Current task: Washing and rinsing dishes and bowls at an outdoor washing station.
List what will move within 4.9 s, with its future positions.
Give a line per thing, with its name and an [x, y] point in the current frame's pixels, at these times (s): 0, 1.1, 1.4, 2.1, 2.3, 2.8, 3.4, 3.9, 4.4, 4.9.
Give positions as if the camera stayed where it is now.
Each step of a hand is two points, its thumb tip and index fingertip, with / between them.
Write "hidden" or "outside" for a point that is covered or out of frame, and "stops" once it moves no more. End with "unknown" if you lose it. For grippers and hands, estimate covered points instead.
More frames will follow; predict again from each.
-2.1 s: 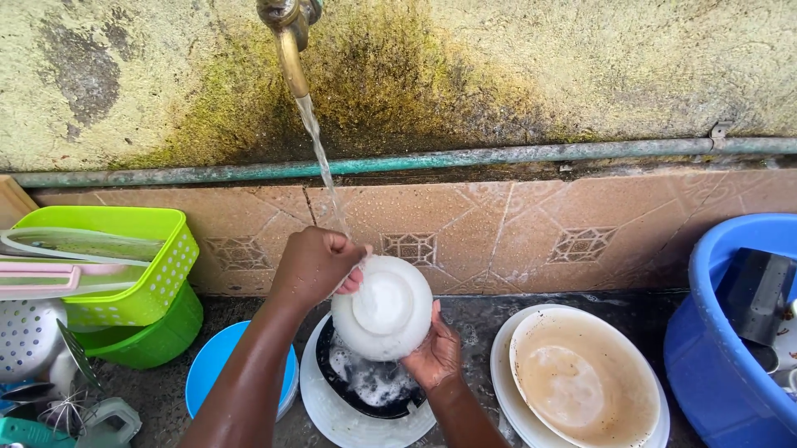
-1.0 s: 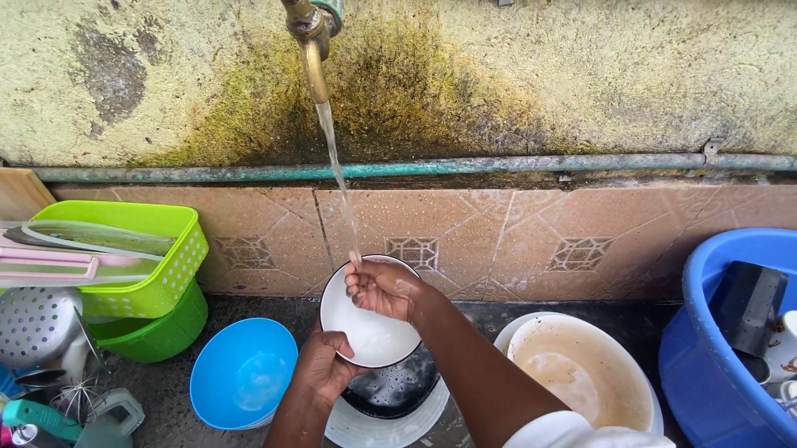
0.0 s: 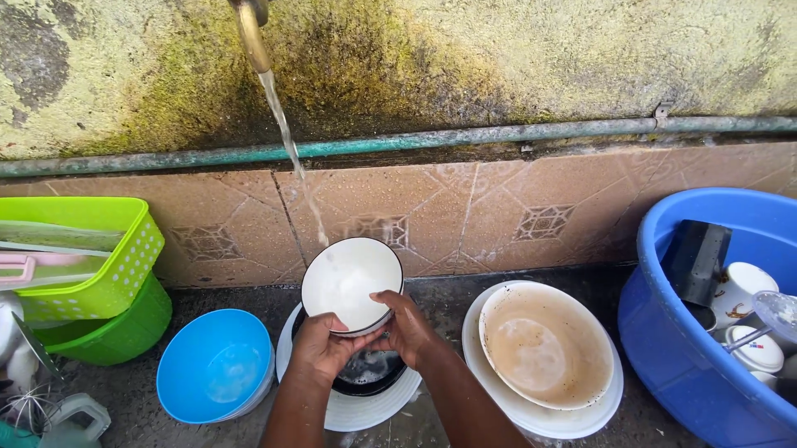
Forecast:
white ribbed bowl with dark rim: [351, 286] [345, 291] [335, 293] [337, 294] [357, 294] [356, 297] [356, 300] [330, 312] [330, 316] [331, 294]
left hand: [340, 320]/[348, 290] [337, 324]/[339, 298] [329, 326]/[337, 304] [332, 330]/[343, 301] [340, 330]/[344, 302] [340, 332]/[349, 311] [386, 345]/[396, 313] [343, 373]/[342, 357] [338, 368]/[339, 346] [341, 352]/[344, 331]
right hand: [374, 293]/[364, 297] [386, 292]/[371, 302] [381, 295]/[374, 300] [382, 303]/[376, 301] [380, 305]/[378, 305] [382, 324]/[385, 298] [399, 273]/[392, 274] [377, 280]/[351, 299] [364, 309]/[346, 310] [370, 283]/[351, 285]

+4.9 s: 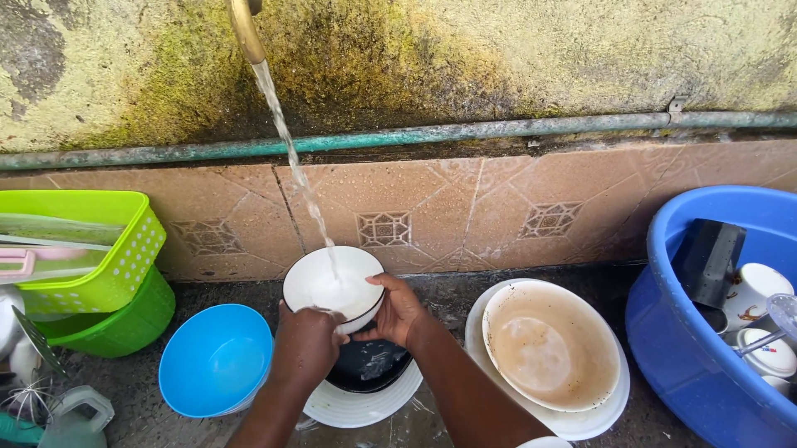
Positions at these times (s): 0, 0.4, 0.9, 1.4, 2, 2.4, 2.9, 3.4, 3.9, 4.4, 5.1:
white ribbed bowl with dark rim: [334, 289] [339, 284] [302, 278] [355, 287] [352, 308] [357, 287] [368, 303] [405, 370] outside hidden outside
left hand: [343, 347]/[346, 326] [320, 302]/[337, 283] [261, 301]/[301, 270] [358, 340]/[363, 327] [364, 362]/[362, 341] [359, 338]/[358, 329] [369, 349]/[354, 328] [340, 369]/[371, 345] [481, 407]/[464, 374] outside outside
right hand: [373, 278]/[354, 280] [384, 256]/[374, 246] [294, 251]/[280, 227] [390, 276]/[375, 286] [385, 312]/[370, 303] [387, 301]/[370, 294] [385, 256]/[363, 277] [418, 331]/[409, 312] [520, 410]/[525, 345] outside outside

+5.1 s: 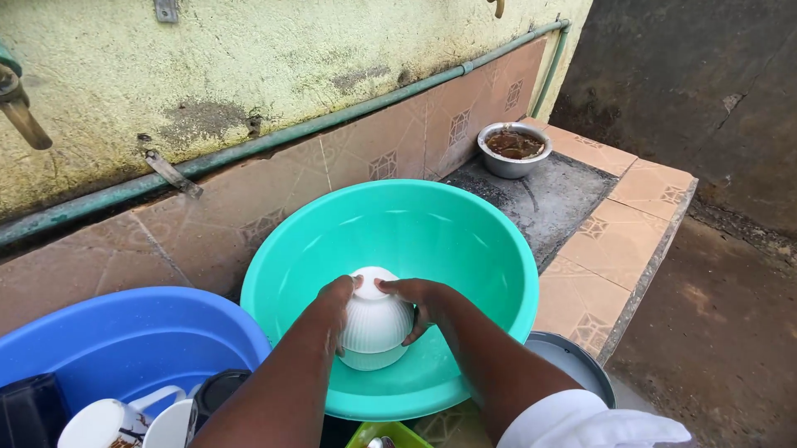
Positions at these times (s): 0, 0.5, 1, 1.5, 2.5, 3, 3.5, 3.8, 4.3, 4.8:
small clear plastic cup: hidden hidden hidden hidden hidden [401, 359] outside outside outside hidden
left hand: [364, 278]/[345, 289] [351, 291]/[335, 311] [338, 244]/[331, 254] [169, 249]/[199, 254] [393, 408]/[385, 396] [441, 367]/[387, 364] outside outside outside unknown
right hand: [376, 280]/[392, 299] [363, 295]/[393, 301] [343, 251]/[362, 253] [155, 353]/[167, 359] [360, 442]/[372, 383] [414, 346]/[376, 354] outside unknown

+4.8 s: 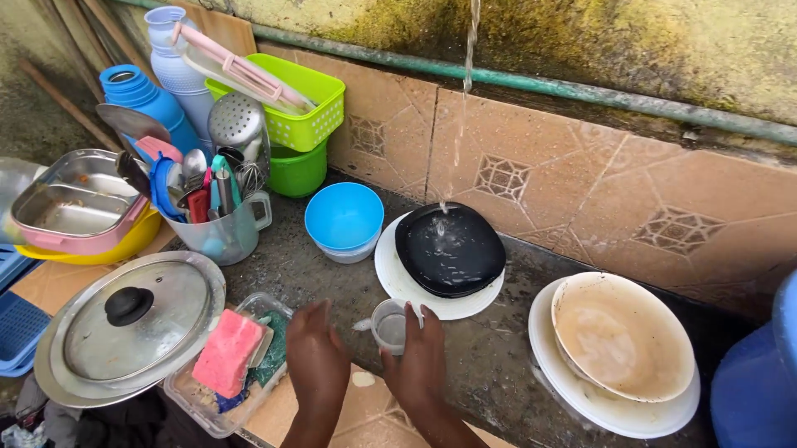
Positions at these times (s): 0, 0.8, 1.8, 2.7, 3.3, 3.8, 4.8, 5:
pink sponge with green scouring pad: [230, 352] [242, 317] [286, 324] [303, 325] [366, 269] [423, 184] [425, 312] [421, 307]
cream soap bar: [261, 346] hidden hidden hidden [347, 254] [439, 206] [417, 256] [435, 293]
left hand: [330, 328]/[326, 301] [247, 328]/[244, 302] [296, 340]/[287, 320] [276, 317]/[279, 308] [364, 264]/[350, 237] [455, 214]/[430, 190] [440, 265]/[419, 262] [458, 294]/[437, 277]
right hand: [381, 356]/[411, 304] [273, 351]/[284, 307] [284, 351]/[298, 332] [306, 331]/[309, 317] [376, 270]/[382, 255] [442, 176]/[424, 174] [444, 295]/[430, 276] [452, 299]/[428, 280]

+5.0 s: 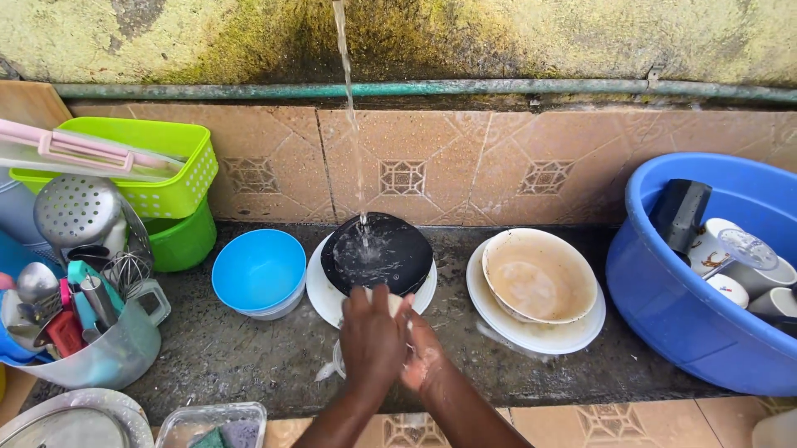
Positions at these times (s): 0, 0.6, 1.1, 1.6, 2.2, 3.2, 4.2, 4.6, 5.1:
small clear plastic cup: [340, 358] [340, 358] [340, 358] [340, 358] [340, 358] [351, 346] [389, 344] [387, 361] [384, 351]
pink sponge with green scouring pad: [378, 322] [365, 313] [395, 333] [351, 335] [279, 428] [381, 357] [374, 356] [371, 356] [380, 355]
cream soap bar: [390, 304] [416, 337] [368, 327] [405, 358] [208, 408] hidden hidden hidden hidden
left hand: [411, 296]/[384, 287] [424, 331]/[393, 316] [396, 321]/[367, 307] [417, 351]/[382, 326] [236, 387]/[207, 393] [369, 359]/[366, 342] [378, 376]/[385, 365] [362, 357]/[370, 334] [362, 374]/[366, 345]
right hand: [404, 301]/[374, 292] [397, 307]/[368, 300] [414, 292]/[361, 297] [386, 326]/[355, 325] [297, 375]/[267, 374] [390, 344]/[378, 353] [390, 308]/[371, 330] [385, 312]/[376, 336] [385, 318]/[376, 333]

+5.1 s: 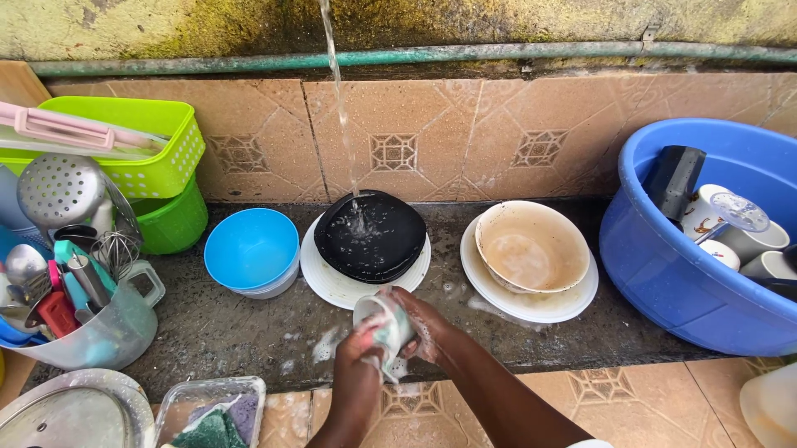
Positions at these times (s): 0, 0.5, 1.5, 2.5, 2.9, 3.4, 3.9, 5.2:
small clear plastic cup: [382, 325] [375, 322] [381, 327] [382, 334] [375, 333] [401, 317] hidden [389, 310]
pink sponge with green scouring pad: [379, 330] [372, 332] [379, 325] [371, 346] [364, 330] [404, 310] [385, 278] [352, 287]
left hand: [361, 348]/[365, 321] [387, 366]/[390, 337] [374, 360]/[389, 349] [375, 349]/[383, 326] [373, 323]/[362, 300] [418, 316]/[399, 301] [412, 301]/[395, 274] [349, 313]/[361, 259]
right hand: [383, 293]/[375, 309] [388, 294]/[379, 305] [382, 292]/[366, 321] [381, 293]/[370, 317] [405, 288]/[373, 311] [412, 296]/[392, 285] [405, 284]/[408, 275] [371, 300]/[366, 300]

